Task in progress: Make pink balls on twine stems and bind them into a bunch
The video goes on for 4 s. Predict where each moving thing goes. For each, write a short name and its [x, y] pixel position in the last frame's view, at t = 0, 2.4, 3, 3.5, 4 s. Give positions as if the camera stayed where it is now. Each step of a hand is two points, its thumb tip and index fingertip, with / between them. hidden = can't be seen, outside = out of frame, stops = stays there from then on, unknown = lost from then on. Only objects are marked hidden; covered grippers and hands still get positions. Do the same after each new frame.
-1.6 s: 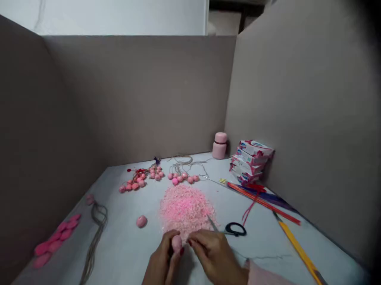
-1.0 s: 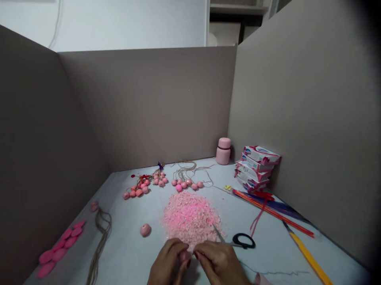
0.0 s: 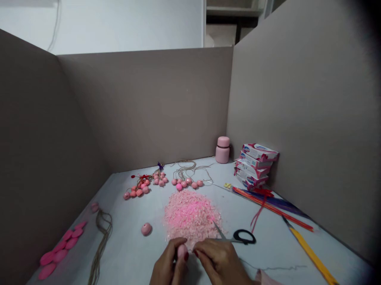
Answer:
needle with dark thread: [262, 268] [263, 270] [266, 274] [262, 247] hidden
left hand: [183, 248]/[187, 247] [180, 247]/[189, 256] [191, 260]/[193, 249] unknown
right hand: [198, 251]/[194, 262] [199, 252]/[194, 262] [199, 250]/[192, 260] [195, 257]/[192, 243] [264, 119]/[263, 125]

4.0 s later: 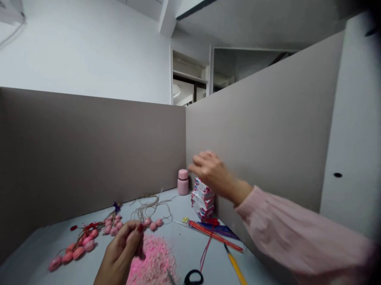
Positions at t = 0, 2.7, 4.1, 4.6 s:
left hand: [143, 227]/[143, 240] outside outside outside
right hand: [193, 170]/[194, 174] outside [173, 269]/[168, 277] outside

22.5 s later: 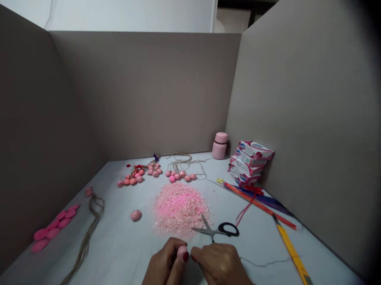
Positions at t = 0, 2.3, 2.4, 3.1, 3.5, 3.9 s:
needle with dark thread: [256, 265] hidden [227, 199] [232, 206] stops
black-handled scissors: [211, 232] [211, 232] [211, 232] [211, 232] [213, 231] [214, 210]
right hand: [199, 255]/[196, 267] [221, 222]/[210, 219] [233, 200]/[227, 200] [222, 248]/[216, 229] [231, 237]/[217, 230] [221, 226]/[214, 219]

